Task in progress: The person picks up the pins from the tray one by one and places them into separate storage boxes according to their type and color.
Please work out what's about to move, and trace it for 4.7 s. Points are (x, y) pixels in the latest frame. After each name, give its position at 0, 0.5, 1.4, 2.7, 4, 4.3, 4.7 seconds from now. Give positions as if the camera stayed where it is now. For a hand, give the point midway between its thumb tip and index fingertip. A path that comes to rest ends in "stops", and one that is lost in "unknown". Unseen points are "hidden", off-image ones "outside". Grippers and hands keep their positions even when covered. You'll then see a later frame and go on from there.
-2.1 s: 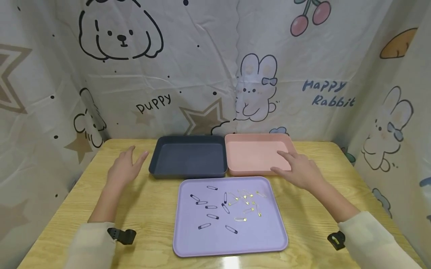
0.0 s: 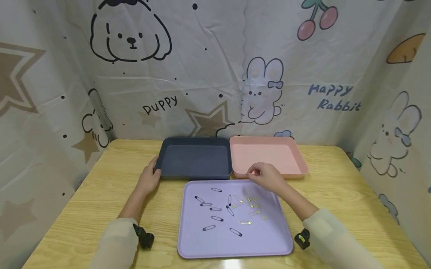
gold safety pin: (244, 175) (221, 161) (203, 163) (206, 165) stops
right hand: (247, 174) (224, 163) (206, 162) (234, 173) (255, 196) (255, 195) (254, 190)

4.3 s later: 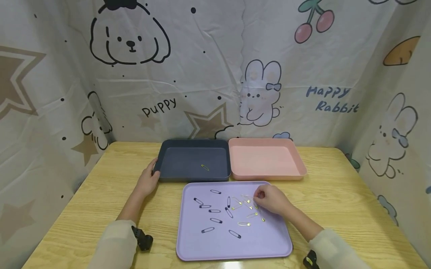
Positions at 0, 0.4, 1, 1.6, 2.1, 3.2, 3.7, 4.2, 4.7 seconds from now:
gold safety pin: (250, 197) (249, 193) (237, 176) (218, 166) (205, 164) (201, 173) stops
right hand: (254, 197) (253, 192) (241, 177) (223, 167) (209, 165) (205, 165) (210, 164) (217, 166) (229, 173)

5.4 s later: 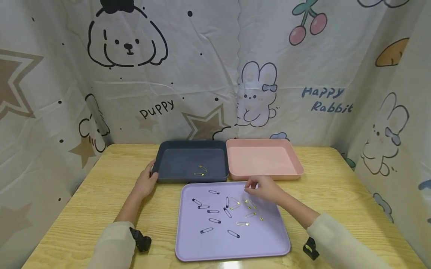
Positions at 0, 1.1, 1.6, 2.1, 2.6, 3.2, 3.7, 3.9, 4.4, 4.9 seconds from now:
gold safety pin: (261, 216) (260, 215) (261, 208) (260, 191) (253, 174) (241, 161) (231, 156) (228, 155) (222, 154) (215, 154)
right hand: (245, 188) (261, 215) (264, 208) (262, 191) (255, 174) (244, 163) (235, 158) (232, 157) (226, 157) (218, 156)

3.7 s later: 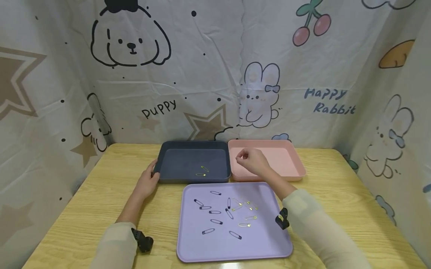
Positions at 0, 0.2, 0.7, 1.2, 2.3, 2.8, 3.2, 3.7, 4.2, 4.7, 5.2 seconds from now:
gold safety pin: (234, 157) (230, 155) (224, 154) (217, 155) (212, 159) (212, 159) (210, 162) stops
right hand: (237, 158) (234, 158) (228, 157) (220, 157) (215, 160) (214, 160) (216, 157) (222, 157) (226, 162) (233, 168) (240, 177)

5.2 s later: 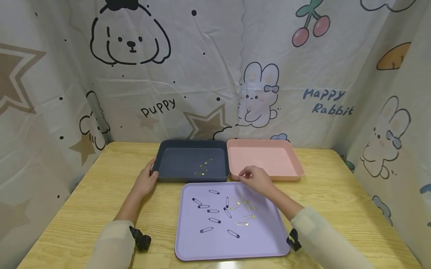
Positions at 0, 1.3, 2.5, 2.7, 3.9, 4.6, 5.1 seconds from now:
gold safety pin: (254, 205) (254, 205) (253, 205) (253, 205) (253, 193) (248, 178) (241, 172)
right hand: (238, 176) (253, 200) (255, 205) (255, 204) (256, 190) (252, 179) (247, 172)

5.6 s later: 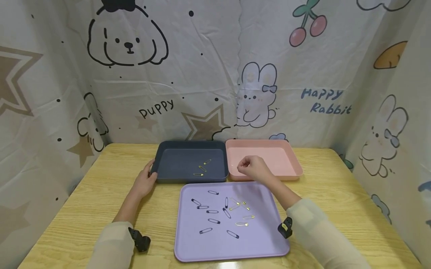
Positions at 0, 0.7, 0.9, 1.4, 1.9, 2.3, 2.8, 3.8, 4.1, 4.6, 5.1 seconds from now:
gold safety pin: (234, 167) (220, 162) (215, 161) (203, 161) (195, 162) (194, 164) stops
right hand: (239, 168) (225, 163) (220, 162) (207, 162) (199, 163) (199, 166) (198, 163) (205, 162) (208, 164) (214, 170) (222, 179)

